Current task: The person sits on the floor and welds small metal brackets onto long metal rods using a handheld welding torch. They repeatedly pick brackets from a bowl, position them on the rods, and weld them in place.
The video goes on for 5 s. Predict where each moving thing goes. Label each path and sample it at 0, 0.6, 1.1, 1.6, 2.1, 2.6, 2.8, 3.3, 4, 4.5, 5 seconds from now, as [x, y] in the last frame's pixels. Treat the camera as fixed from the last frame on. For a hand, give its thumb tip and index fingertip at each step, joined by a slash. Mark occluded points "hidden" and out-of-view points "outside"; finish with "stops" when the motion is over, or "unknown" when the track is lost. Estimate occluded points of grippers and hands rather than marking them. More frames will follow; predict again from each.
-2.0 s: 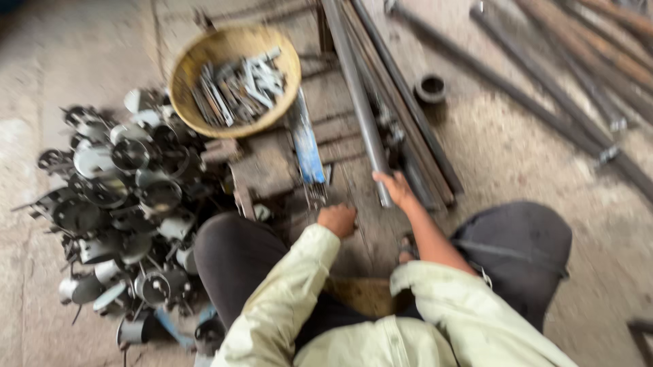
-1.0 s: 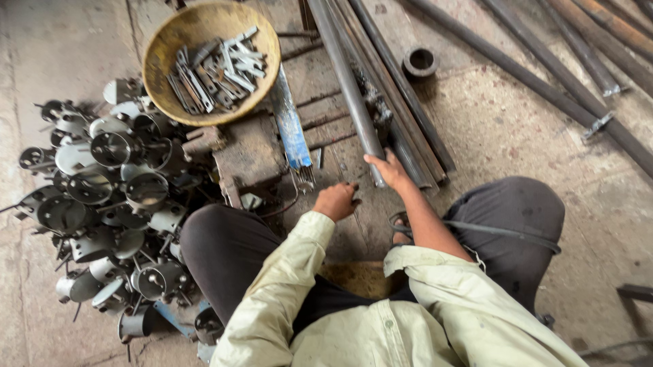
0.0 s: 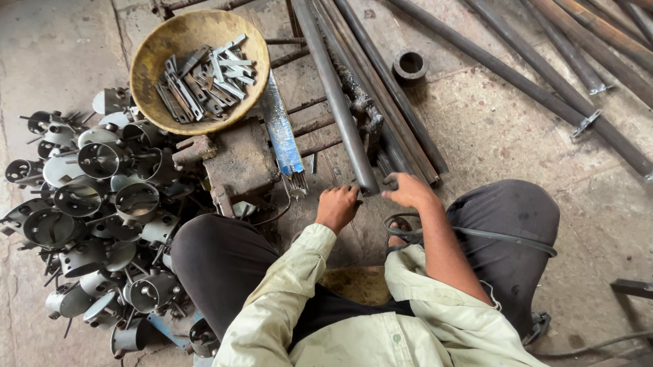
flat metal bracket strip: hidden hidden hidden hidden hidden hidden hidden [198, 95] [373, 215] [382, 233] [382, 214]
left hand: [360, 203]/[355, 192] [361, 203]/[354, 192] [364, 203]/[357, 190] [356, 206]/[352, 191] [233, 116]/[232, 111] [221, 108]/[219, 105] [219, 109]/[211, 106] [212, 101]/[205, 94] [359, 214]/[358, 212] [354, 187]/[336, 191] [366, 182]/[357, 185]
right hand: [380, 197]/[387, 182] [379, 201]/[380, 171] [380, 199]/[377, 172] [379, 210]/[373, 175] [399, 206]/[402, 178] [396, 199]/[397, 172] [395, 198]/[395, 169] [393, 192]/[391, 166] [400, 222]/[394, 204] [394, 226]/[393, 221] [393, 215]/[389, 204]

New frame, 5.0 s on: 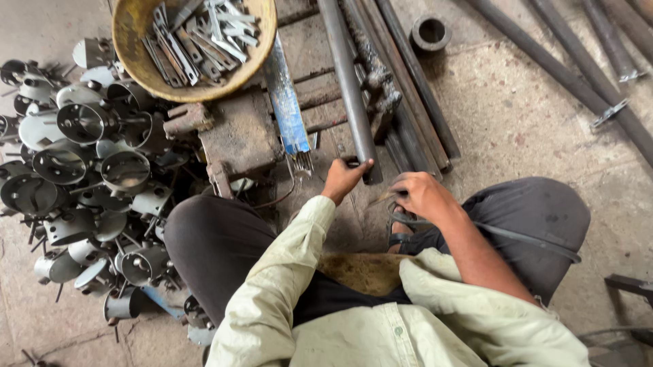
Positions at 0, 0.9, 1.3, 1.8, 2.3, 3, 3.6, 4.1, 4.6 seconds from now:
flat metal bracket strip: [386, 197] [377, 192] [375, 189] [378, 187] [378, 187] [378, 185] [381, 187] [378, 190] [380, 194]
left hand: [371, 160]/[361, 161] [350, 195]/[353, 191] [350, 194]/[348, 190] [357, 198]/[349, 190] [357, 198]/[349, 192] [356, 196]/[350, 192] [357, 198]/[350, 194] [353, 199]/[348, 194] [355, 203]/[350, 201]
right hand: [397, 199]/[395, 187] [394, 198]/[394, 186] [395, 194]/[393, 183] [396, 191]/[397, 182] [451, 175]/[455, 157] [557, 272]/[538, 284] [562, 259]/[535, 256] [643, 276]/[621, 265] [585, 263]/[600, 235]

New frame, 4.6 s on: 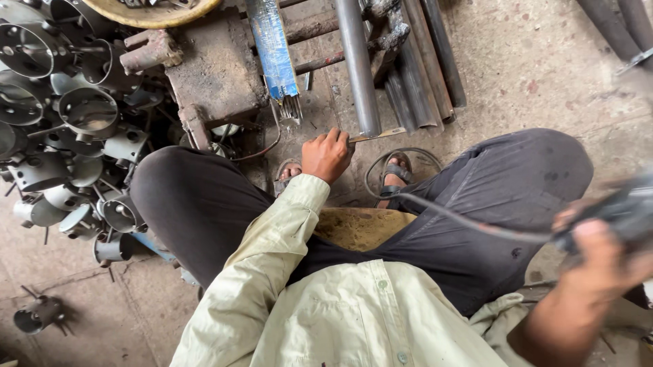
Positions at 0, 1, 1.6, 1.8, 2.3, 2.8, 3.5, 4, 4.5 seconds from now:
red and black welding electrode holder: [617, 212] [452, 181] [452, 182] [451, 182] [447, 181] [465, 177] [469, 173] [466, 174] [473, 176]
right hand: [598, 229]/[621, 197] [431, 216]/[472, 169] [431, 220]/[470, 170] [430, 221]/[468, 170] [428, 220]/[465, 171] [439, 212]/[482, 165] [441, 208]/[488, 163] [438, 208]/[484, 164] [444, 211]/[491, 165]

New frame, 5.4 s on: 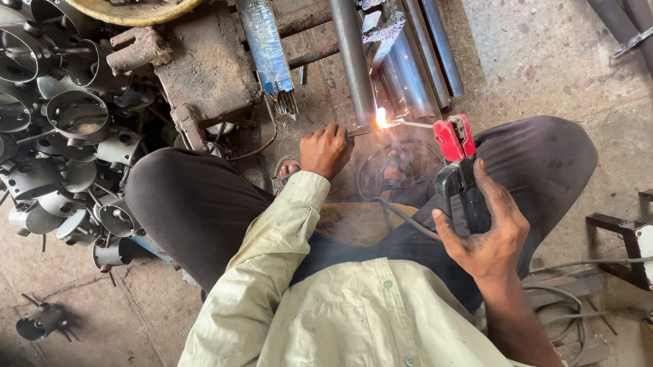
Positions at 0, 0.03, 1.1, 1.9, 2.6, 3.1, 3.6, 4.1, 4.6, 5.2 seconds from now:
flat metal bracket strip: [372, 128] [372, 128] [374, 127] [370, 127] [376, 123] [374, 124] [371, 126] hidden hidden [378, 110]
red and black welding electrode holder: [464, 173] [464, 173] [446, 167] [411, 166] [392, 175] [402, 164] [415, 167] [408, 166] [441, 167] [447, 208]
left hand: [347, 140]/[339, 138] [347, 141]/[339, 138] [343, 139]/[337, 132] [343, 136]/[339, 135] [348, 138]/[340, 132] [345, 140]/[340, 132] [349, 134]/[340, 132] [344, 134]/[340, 131] [345, 135]/[341, 131] [338, 98]/[313, 107]
right hand: [436, 209]/[480, 163] [436, 210]/[480, 163] [423, 207]/[466, 161] [400, 205]/[424, 157] [394, 215]/[403, 166] [403, 205]/[417, 154] [408, 206]/[430, 158] [401, 203]/[421, 156] [422, 202]/[460, 153] [413, 233]/[477, 199]

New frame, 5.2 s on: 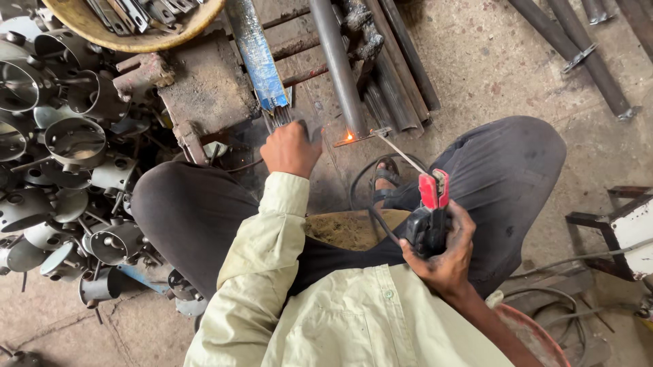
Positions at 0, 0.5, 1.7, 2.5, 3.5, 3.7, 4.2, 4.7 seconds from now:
red and black welding electrode holder: [430, 214] [415, 211] [417, 211] [411, 209] [415, 208] stops
left hand: [323, 131]/[301, 141] [298, 115]/[283, 128] stops
right hand: [403, 242]/[454, 203] [393, 239]/[434, 199] [394, 237]/[435, 198] [389, 239]/[428, 196] [392, 236]/[432, 197] [392, 238]/[431, 197] [389, 236]/[429, 196] [393, 234]/[435, 196]

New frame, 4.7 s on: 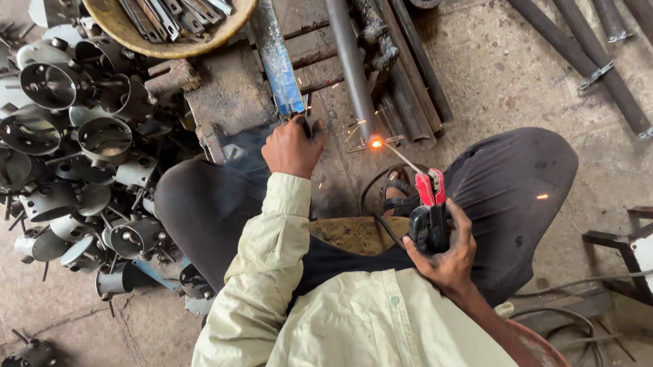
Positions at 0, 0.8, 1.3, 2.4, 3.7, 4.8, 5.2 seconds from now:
long gray steel pipe: [338, 12] [338, 12] [338, 12] [338, 12] [481, 7] [420, 85] [422, 88]
flat metal bracket strip: [374, 144] [374, 144] [374, 144] [374, 144] hidden [627, 112] [592, 113]
red and black welding electrode holder: [432, 212] [429, 209] [465, 196] hidden hidden hidden hidden
left hand: [321, 123]/[305, 133] [319, 122]/[304, 131] [320, 121]/[304, 131] [313, 116]/[298, 118] [357, 31]/[354, 41] [227, 9]/[227, 11] [290, 36]/[297, 40]
right hand: [408, 238]/[451, 202] [404, 236]/[445, 197] [436, 222]/[490, 185] [413, 32]/outside [564, 124]/[582, 82] [499, 120]/[500, 100] [481, 63]/[487, 47]

